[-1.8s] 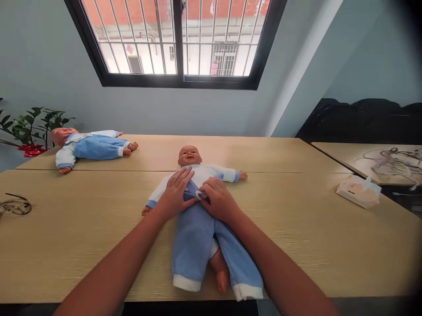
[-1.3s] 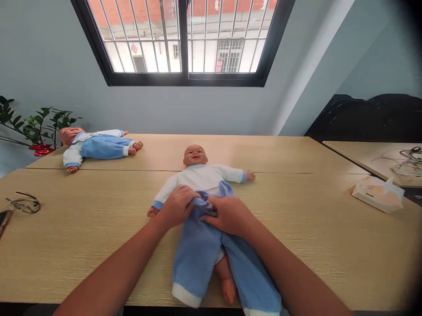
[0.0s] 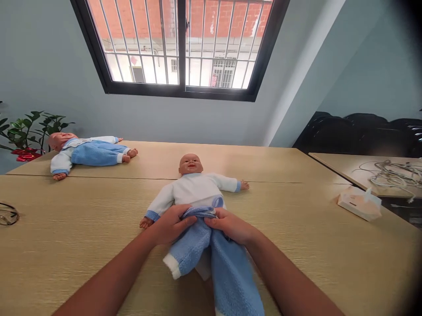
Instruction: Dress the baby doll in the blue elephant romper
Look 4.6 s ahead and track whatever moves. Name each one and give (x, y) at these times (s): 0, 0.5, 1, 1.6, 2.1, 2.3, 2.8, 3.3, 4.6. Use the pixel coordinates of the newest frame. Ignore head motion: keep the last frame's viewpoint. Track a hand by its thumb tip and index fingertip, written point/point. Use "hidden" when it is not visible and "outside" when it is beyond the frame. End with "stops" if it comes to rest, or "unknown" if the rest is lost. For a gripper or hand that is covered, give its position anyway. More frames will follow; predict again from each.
blue elephant romper: (214, 243) (215, 252) (217, 254) (218, 258) (216, 255) (213, 255) (223, 257) (222, 249) (237, 302)
left hand: (198, 216)/(195, 222) (198, 220)/(192, 226) (198, 223)/(192, 228) (199, 225)/(193, 228) (199, 216)/(198, 224) (192, 214)/(201, 222) (202, 249)/(195, 250) (188, 233)/(197, 236) (206, 315)/(204, 303)
right hand: (202, 219)/(201, 225) (199, 238)/(208, 236) (197, 241)/(213, 238) (198, 246)/(214, 240) (203, 243)/(204, 239) (208, 235)/(199, 233) (210, 244)/(204, 240) (212, 231)/(201, 225) (195, 239)/(215, 243)

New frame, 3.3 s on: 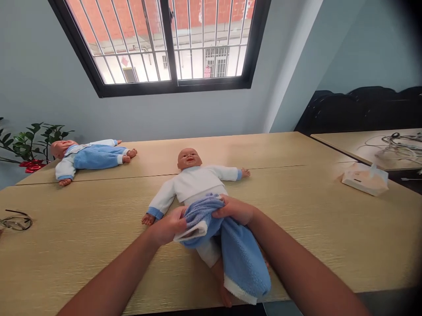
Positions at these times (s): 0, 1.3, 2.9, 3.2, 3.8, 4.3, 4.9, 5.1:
blue elephant romper: (223, 232) (241, 280) (240, 253) (235, 238) (229, 235) (231, 242) (216, 247) (213, 257)
baby doll in white top: (198, 187) (201, 188) (207, 175) (204, 173) stops
left hand: (186, 218)/(199, 223) (213, 294)/(210, 283) (201, 229)/(211, 216) (199, 217)/(206, 209) (198, 217)/(207, 214) (207, 230)/(209, 241) (195, 209)/(190, 209) (201, 228)/(204, 214)
right hand: (211, 216)/(202, 212) (197, 226)/(218, 229) (208, 186)/(211, 176) (210, 198)/(204, 182) (228, 181)/(218, 165) (218, 182)/(216, 165) (220, 197)/(206, 173) (228, 185)/(214, 166)

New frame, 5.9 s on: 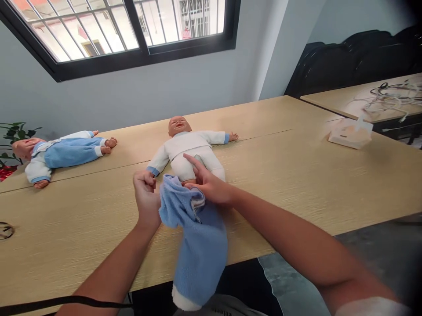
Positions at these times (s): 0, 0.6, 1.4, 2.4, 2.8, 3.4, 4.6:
blue elephant romper: (196, 225) (194, 211) (192, 207) (190, 199) (206, 158) (192, 175) (200, 173)
left hand: (171, 180)/(156, 184) (173, 181)/(177, 176) (170, 181)/(175, 183) (173, 174)/(167, 172) (171, 182)/(163, 171) (182, 196)/(184, 186) (165, 192)/(162, 190)
right hand: (184, 184)/(185, 154) (189, 172)/(197, 145) (188, 173)/(194, 145) (187, 175)/(183, 161) (226, 132)/(227, 137) (204, 163)/(195, 151) (224, 140)/(217, 138)

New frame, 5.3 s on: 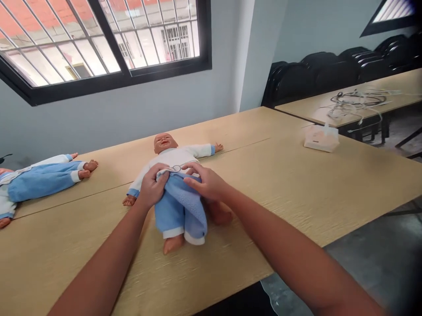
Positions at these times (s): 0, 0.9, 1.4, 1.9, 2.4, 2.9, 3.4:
blue elephant romper: (180, 198) (182, 209) (186, 199) (184, 192) (183, 197) (183, 197) (186, 198)
left hand: (169, 171)/(171, 173) (172, 179)/(172, 172) (182, 191)/(182, 188) (182, 185)/(187, 177) (172, 174)/(187, 180) (179, 187)/(191, 188) (185, 209)/(190, 204)
right hand: (183, 180)/(182, 172) (180, 192)/(189, 194) (187, 168)/(186, 176) (185, 173)/(184, 170) (182, 190)/(183, 189) (183, 186)/(183, 190) (181, 191)/(183, 193)

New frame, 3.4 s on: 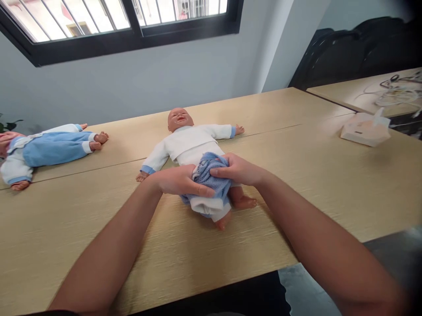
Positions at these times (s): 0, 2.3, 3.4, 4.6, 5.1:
blue elephant romper: (211, 181) hidden (230, 177) (225, 167) (234, 166)

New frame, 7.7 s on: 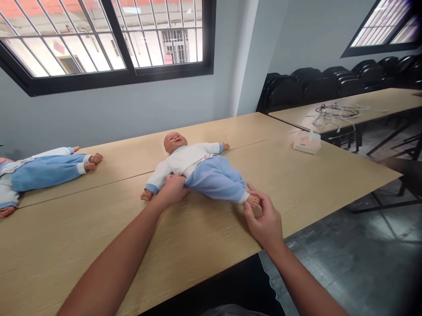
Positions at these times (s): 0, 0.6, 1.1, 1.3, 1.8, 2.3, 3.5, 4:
blue elephant romper: (214, 178) (201, 181) (200, 183) (196, 184) (192, 188) (182, 195) (181, 200) (181, 200)
baby doll in white top: (190, 163) (190, 162) (190, 163) (188, 163) (187, 166) (183, 170) (185, 176) (186, 174)
left hand: (194, 190)/(189, 189) (176, 175)/(173, 166) (208, 205)/(207, 203) (213, 207)/(203, 201) (216, 220)/(203, 202) (194, 226)/(180, 239) (188, 246)/(188, 235) (200, 266)/(187, 235)
right hand: (246, 203)/(248, 192) (224, 228)/(224, 221) (188, 234)/(183, 231) (200, 242)/(199, 249) (215, 180)/(209, 176) (203, 193)/(195, 192) (209, 186)/(208, 182) (210, 187)/(204, 179)

